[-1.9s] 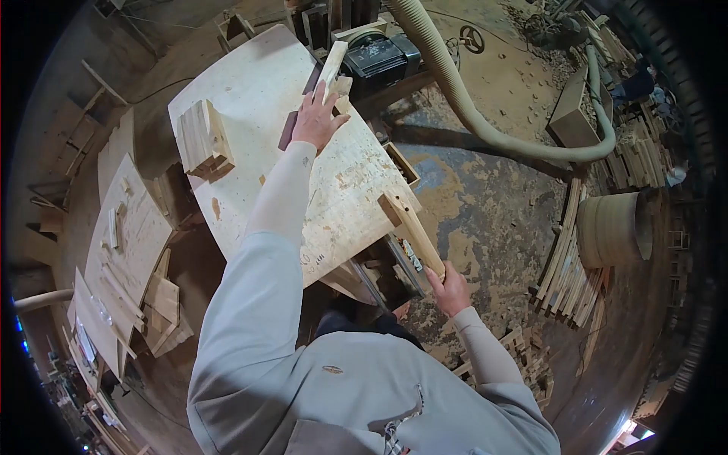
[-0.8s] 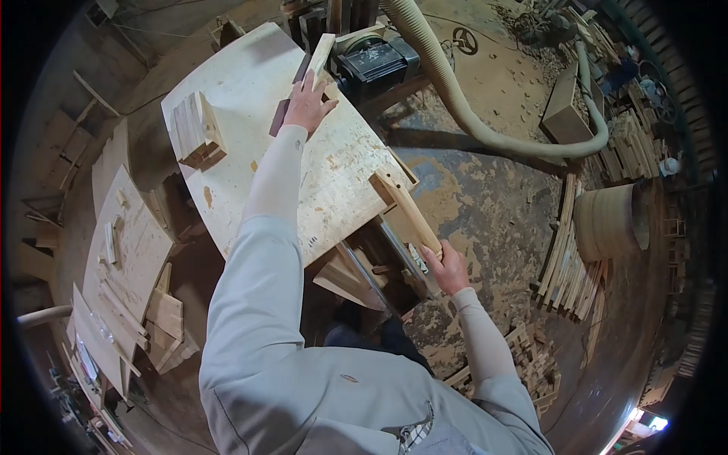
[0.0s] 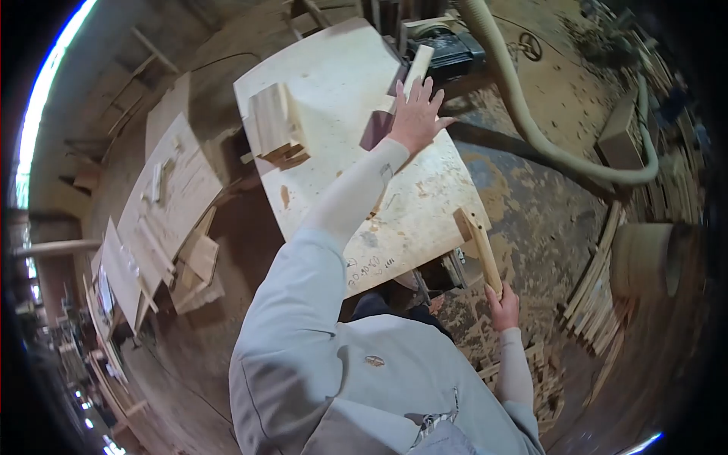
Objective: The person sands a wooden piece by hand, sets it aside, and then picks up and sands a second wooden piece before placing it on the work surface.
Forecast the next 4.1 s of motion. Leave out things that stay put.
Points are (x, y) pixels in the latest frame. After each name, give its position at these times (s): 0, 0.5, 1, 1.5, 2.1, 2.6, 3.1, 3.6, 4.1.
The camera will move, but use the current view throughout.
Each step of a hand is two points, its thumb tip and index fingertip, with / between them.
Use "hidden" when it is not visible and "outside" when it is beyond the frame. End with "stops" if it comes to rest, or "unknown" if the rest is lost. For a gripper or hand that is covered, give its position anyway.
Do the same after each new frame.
sliding plywood saw table with wooden handle: (358, 159) (362, 162) (361, 160) (361, 158) (368, 153) (373, 156) stops
short wooden piece: hidden (283, 111) (361, 92) (394, 88) stops
left hand: (451, 122)/(440, 92) (310, 135)/(290, 117) (355, 99)/(350, 84) (385, 97)/(383, 90) (393, 97)/(387, 92) (393, 95)/(386, 90) (392, 93)/(386, 88) (392, 94)/(387, 88) (389, 99)/(385, 86)
right hand: (486, 287)/(493, 293) (489, 287)/(497, 293) (489, 288)/(498, 295) (489, 289)/(497, 292) (487, 288)/(495, 283) (482, 285)/(491, 285) (481, 283)/(487, 278) (485, 285)/(491, 281) (488, 288)/(497, 288)

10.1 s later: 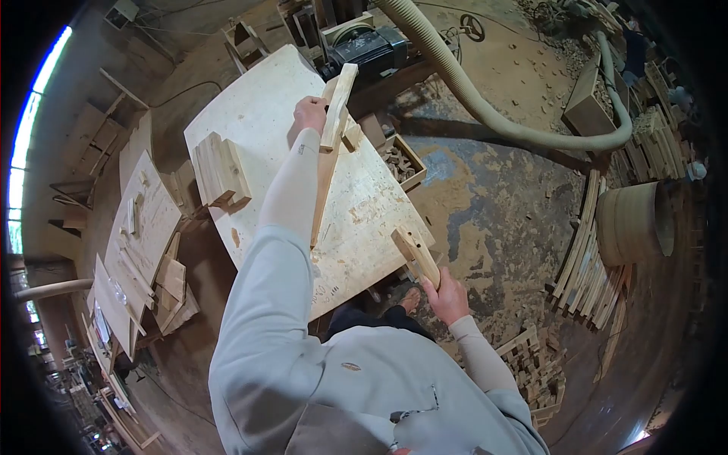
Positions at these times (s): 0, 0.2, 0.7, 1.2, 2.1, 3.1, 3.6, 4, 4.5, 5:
short wooden piece: (329, 92) (329, 91) (326, 91) (324, 94) (334, 134) (352, 119) stops
left hand: (325, 99)/(322, 102) (324, 98)/(322, 101) (323, 95)/(322, 97) (325, 94)/(322, 95) (320, 138)/(326, 135) (342, 160)/(333, 138) (354, 151)/(344, 124) stops
right hand: (423, 280)/(436, 275) (422, 280)/(435, 275) (420, 276)/(433, 273) (420, 276)/(433, 273) (394, 217)/(400, 190) (351, 116)/(364, 108) (358, 126)/(378, 110) (437, 285)/(452, 258) (437, 296)/(445, 282) (430, 288)/(440, 280)

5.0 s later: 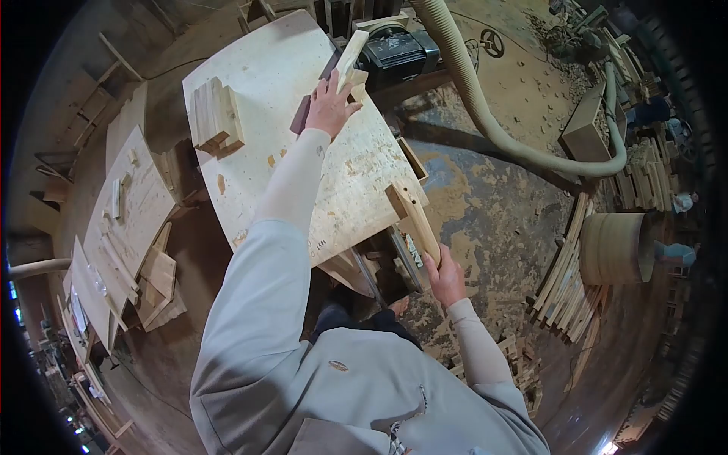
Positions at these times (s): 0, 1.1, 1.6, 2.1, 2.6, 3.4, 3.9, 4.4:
sliding plywood saw table with wooden handle: (303, 141) (300, 140) (304, 140) (295, 144) (295, 141) (291, 154) stops
short wooden piece: hidden hidden hidden hidden hidden (216, 107) (233, 88) (275, 72)
left hand: (361, 105)/(351, 82) (360, 106)/(349, 82) (359, 105)/(350, 83) (363, 109)/(351, 84) (387, 97)/(376, 70) (226, 133)/(210, 122) (258, 109)/(248, 92) (276, 89)/(273, 70)

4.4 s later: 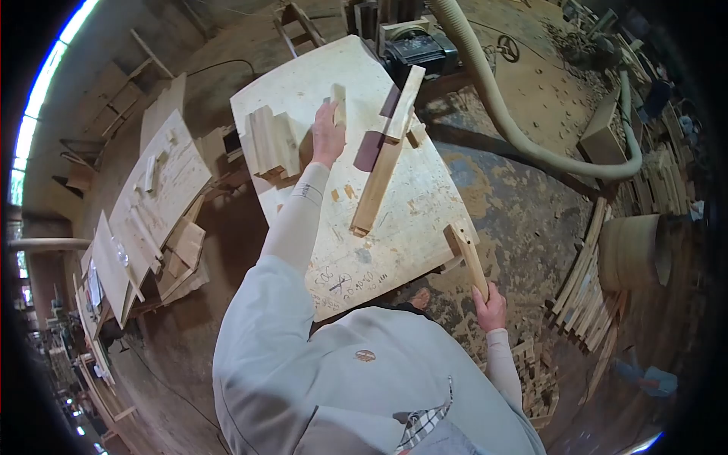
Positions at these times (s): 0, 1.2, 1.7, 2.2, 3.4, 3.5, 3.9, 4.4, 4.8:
sliding plywood saw table with wooden handle: (350, 176) (370, 174) (373, 176) (369, 178) (378, 179) (379, 179) (383, 178) (374, 173) (366, 172)
short wooden piece: (338, 105) (392, 100) (391, 99) (388, 99) (386, 102) (388, 101) (390, 107) (395, 96) (397, 91)
left hand: (338, 121)/(333, 101) (386, 115)/(379, 107) (384, 112)/(378, 102) (384, 107)/(377, 98) (378, 120)/(366, 112) (383, 121)/(371, 114) (376, 119)/(365, 115) (387, 108)/(380, 108) (393, 102)/(385, 100)

